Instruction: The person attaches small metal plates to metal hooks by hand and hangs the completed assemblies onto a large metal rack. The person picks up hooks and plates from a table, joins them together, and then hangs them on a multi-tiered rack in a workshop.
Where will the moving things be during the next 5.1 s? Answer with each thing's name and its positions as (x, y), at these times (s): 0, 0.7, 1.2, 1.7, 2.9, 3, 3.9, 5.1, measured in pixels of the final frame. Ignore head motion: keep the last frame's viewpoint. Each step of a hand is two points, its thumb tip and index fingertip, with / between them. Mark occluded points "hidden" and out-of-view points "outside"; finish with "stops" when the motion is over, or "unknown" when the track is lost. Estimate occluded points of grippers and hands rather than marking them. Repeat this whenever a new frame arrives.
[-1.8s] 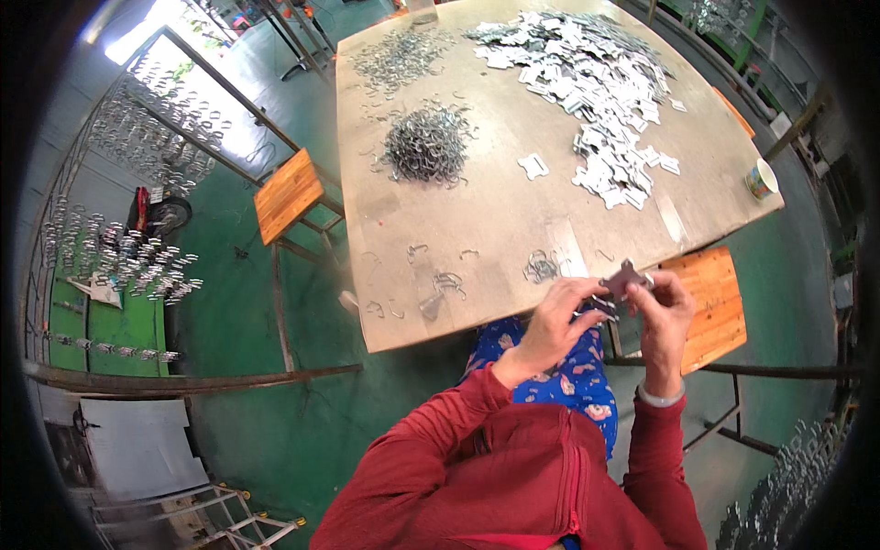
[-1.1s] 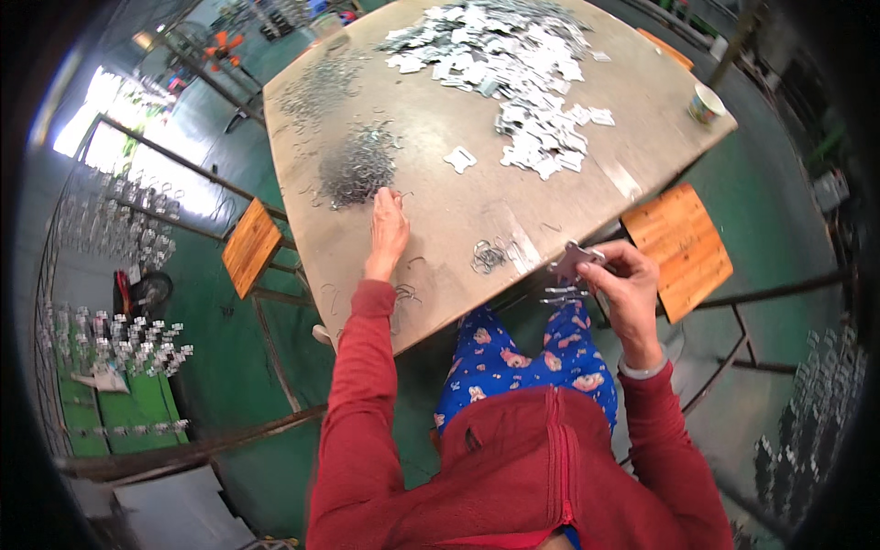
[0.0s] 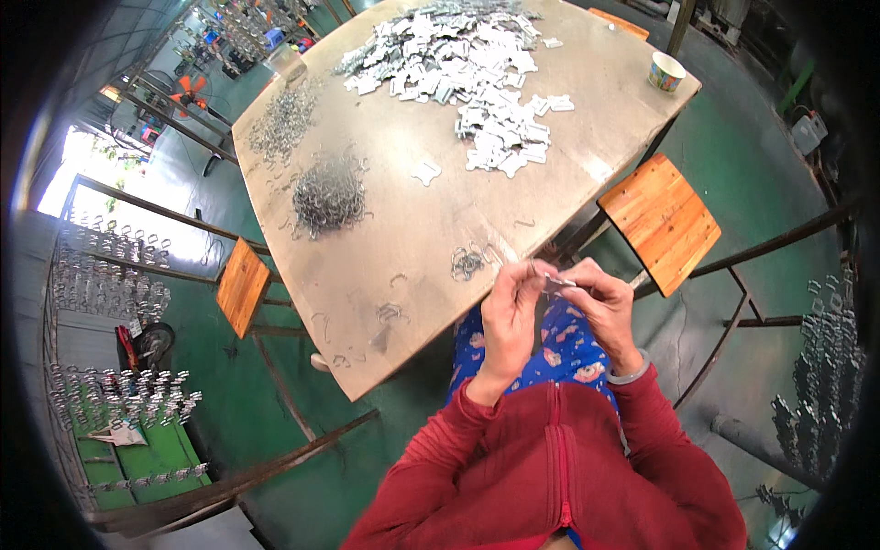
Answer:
chain of metal plates and hooks: (554, 286) (547, 302) (542, 287) (553, 297) (533, 305) (533, 304) (556, 294) (548, 305)
silver metal plate: hidden (530, 162) (555, 242) (553, 244) (541, 289) (540, 282) (554, 282) hidden
left hand: (538, 276)/(542, 273) (541, 301)/(540, 297) (537, 284)/(539, 278) (548, 285)/(546, 281) (423, 221)/(425, 213) (455, 227)/(457, 217) (545, 286)/(544, 282) (550, 297)/(550, 287)
right hand: (561, 292)/(561, 280) (532, 169)/(544, 156) (553, 247)/(548, 220) (554, 247)/(547, 205) (552, 288)/(554, 279) (551, 284)/(553, 275) (566, 284)/(563, 279) (562, 146)/(555, 139)

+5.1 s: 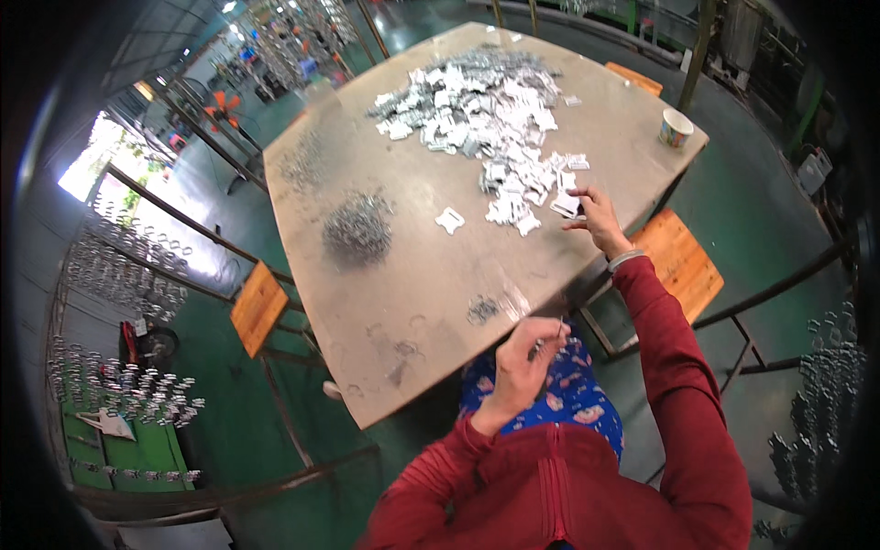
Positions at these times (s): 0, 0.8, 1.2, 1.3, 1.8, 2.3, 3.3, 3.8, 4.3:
chain of metal plates and hooks: (555, 344) (557, 330) (546, 323) (554, 326) (555, 332) (559, 352) (550, 337) (558, 341) (564, 323)
silver metal plate: (565, 203) (568, 279) (571, 310) (570, 311) (575, 318) (574, 335) (561, 327) (561, 329) hidden
small wire hook: hidden hidden hidden hidden hidden hidden (513, 275) (554, 310) (558, 310)
left hand: (557, 337)/(558, 328) (559, 321)/(558, 318) (496, 284)/(486, 263) (429, 226)/(426, 223) (398, 220)/(397, 214) (408, 223)/(408, 221) (505, 286)/(507, 283) (557, 324)/(560, 319) (554, 322)/(553, 315)
right hand: (577, 203)/(571, 196) (575, 286)/(571, 255) (577, 313)/(582, 295) (578, 316)/(584, 302) (581, 319)/(587, 308) (581, 336)/(586, 322) (572, 328)/(570, 324) (567, 335)/(563, 330) (580, 297)/(577, 294)

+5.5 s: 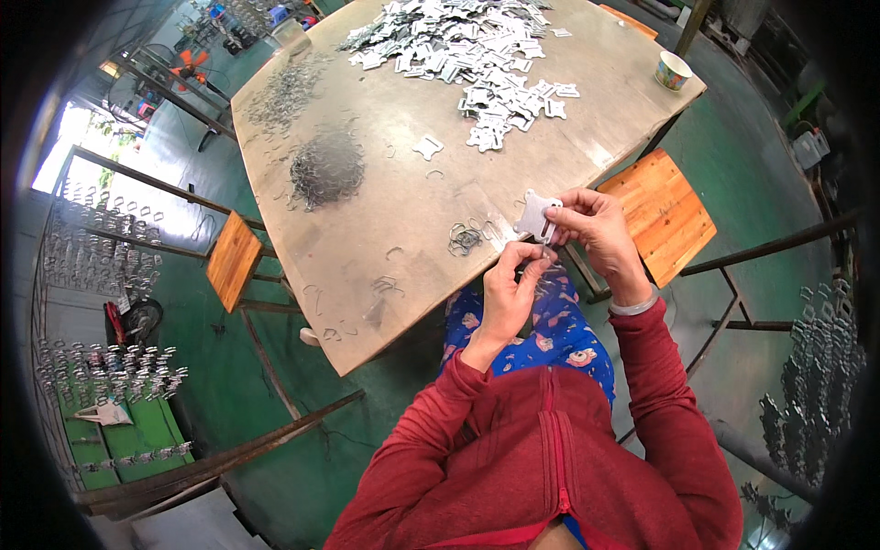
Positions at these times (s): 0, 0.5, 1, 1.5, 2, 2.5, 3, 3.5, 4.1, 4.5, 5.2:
chain of metal plates and hooks: (545, 268) (538, 269) (540, 254) (542, 262) (541, 264) (539, 300) (533, 269) stops
silver metal plate: (538, 216) (539, 241) (543, 221) (556, 239) (546, 243) hidden hidden hidden hidden hidden hidden
silver metal plate: (484, 139) (484, 139) (484, 139) (484, 139) (484, 139) (482, 137) (511, 179) (524, 212) (521, 220) (522, 213) (549, 234)
small wire hook: (435, 173) (435, 173) (435, 173) (545, 218) (533, 221) (544, 263) (523, 239) (538, 244) hidden hidden hidden
small wire hook: hidden hidden hidden hidden hidden hidden hidden hidden hidden (386, 150) (517, 198)
left hand: (543, 259)/(542, 255) (534, 267)/(526, 247) (429, 171)/(426, 169) (536, 222)/(537, 213) (538, 230)/(537, 227) (541, 270)/(540, 265) (519, 251)/(518, 247) (537, 255)/(532, 252) (526, 261)/(523, 252) (395, 158)/(389, 156) (505, 206)/(510, 203)
right hand: (550, 211)/(551, 206) (559, 244)/(560, 234) (562, 224)/(565, 217) (572, 243)/(574, 238) (564, 250)/(564, 240) (500, 154)/(483, 141) (526, 177)/(517, 170) (540, 209)/(539, 201) (541, 232)/(541, 222) (543, 237)/(545, 223) (562, 241)/(561, 220)

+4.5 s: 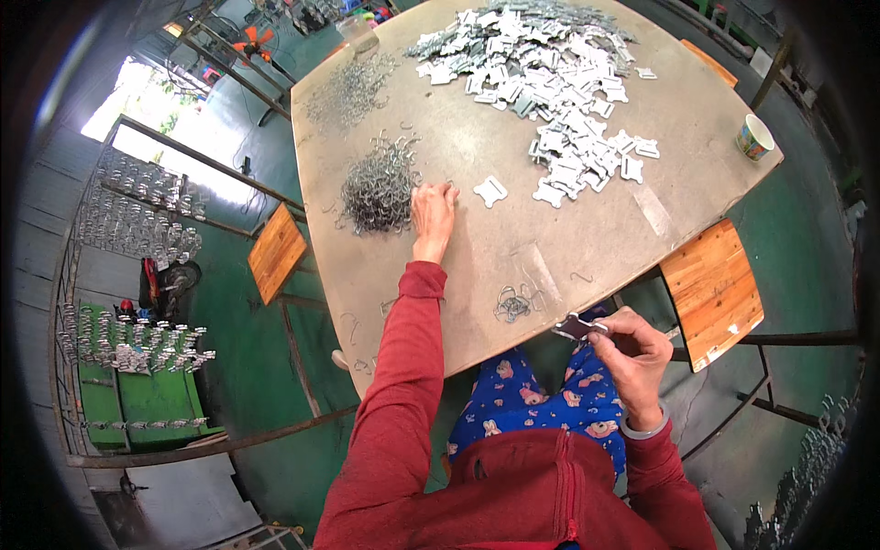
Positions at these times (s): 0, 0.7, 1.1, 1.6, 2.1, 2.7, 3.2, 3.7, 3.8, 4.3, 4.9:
chain of metal plates and hooks: (575, 330) (581, 332) (582, 336) (595, 319) (714, 425) hidden hidden hidden hidden hidden hidden
silver metal plate: (577, 327) (598, 353) (597, 375) hidden hidden hidden hidden hidden hidden hidden hidden
small wire hook: (448, 184) (577, 292) (589, 330) hidden hidden hidden hidden hidden hidden hidden hidden
left hand: (456, 195)/(451, 190) (562, 301)/(568, 293) (583, 345)/(588, 340) (649, 376)/(655, 374) (746, 480)/(772, 456) (601, 290)/(609, 281) (586, 301)/(602, 290) (599, 311)/(609, 299) (596, 305)/(607, 291) (487, 299)/(491, 285) (420, 217)/(414, 214)
right hand: (593, 336)/(598, 324) (611, 344)/(615, 321) (612, 363)/(619, 344) (653, 389)/(673, 384) unknown

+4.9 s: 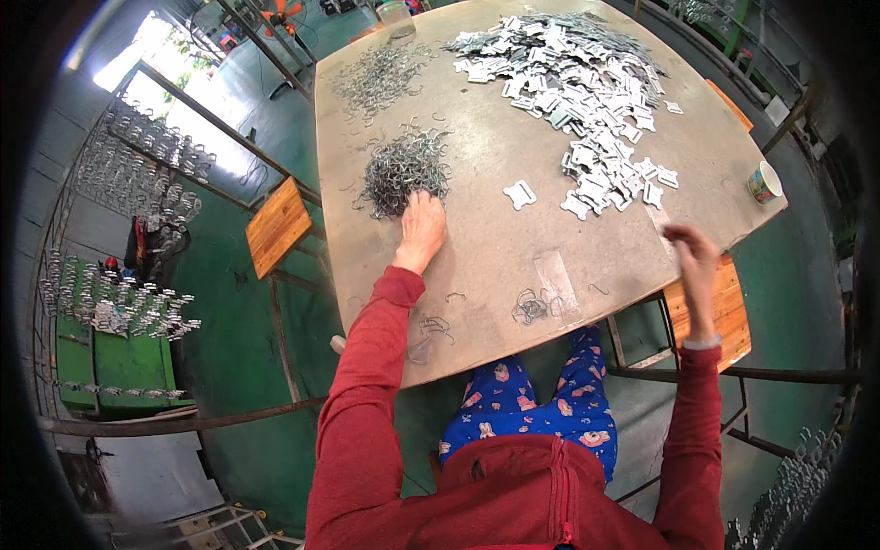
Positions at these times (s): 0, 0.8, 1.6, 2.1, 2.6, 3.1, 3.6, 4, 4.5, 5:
silver metal plate: (518, 194) (535, 212) (558, 326) (559, 335) (583, 353) (592, 357) (602, 356) (605, 360) (595, 349) (602, 363)
silver metal plate: hidden hidden hidden hidden hidden (611, 215) (607, 306) (612, 309) (611, 322) (608, 333)
small wire hook: hidden (464, 241) (556, 296) (555, 305) (582, 336) (584, 342) (602, 335) (605, 341) hidden hidden
left hand: (441, 213)/(436, 209) (462, 241)/(459, 238) (546, 306)/(546, 298) (558, 319)/(559, 313) (574, 346)/(574, 340) (577, 347)/(576, 341) (597, 345)/(595, 341) (597, 348)/(597, 345) (506, 273)/(498, 259) (575, 298)/(576, 292)
right hand: (675, 240)/(665, 228) (536, 217)/(541, 204) (569, 323)/(566, 315) (568, 335)/(569, 323) (606, 216)/(601, 204) (606, 201)/(606, 205) (621, 313)/(620, 314) (625, 314)/(626, 315) (615, 340)/(623, 334) (617, 346)/(624, 345)

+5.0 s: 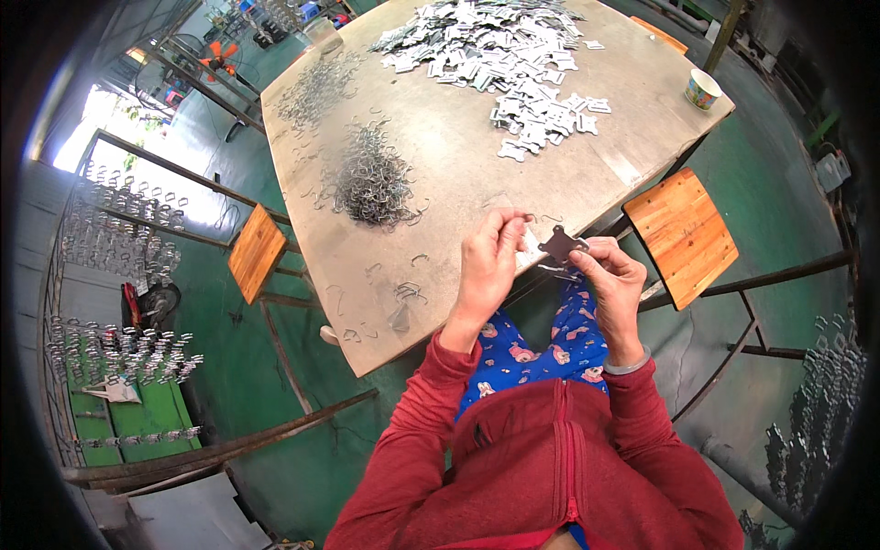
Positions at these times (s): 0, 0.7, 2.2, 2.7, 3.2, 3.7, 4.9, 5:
silver metal plate: (557, 271) (555, 272) (576, 289) (567, 285) (559, 280) (551, 276) (560, 280) (561, 281)
silver metal plate: hidden hidden (577, 228) (581, 240) (553, 242) (556, 246) (558, 274) (565, 266)
small wire hook: (532, 220) (545, 232) (575, 265) hidden hidden hidden hidden hidden
left hand: (518, 222)/(519, 218) (544, 240)/(545, 235) (570, 280)/(569, 275) (574, 281)/(573, 276) (557, 280)/(555, 273) (429, 211)/(423, 204) (546, 254)/(542, 252) (550, 259)/(545, 255)
right hand: (573, 257)/(580, 254) (575, 259)/(572, 247) (589, 238)/(590, 246) (590, 252)/(590, 260) (567, 253)/(569, 261) (566, 261)/(571, 258) (563, 287)/(565, 270) (570, 270)/(566, 243)

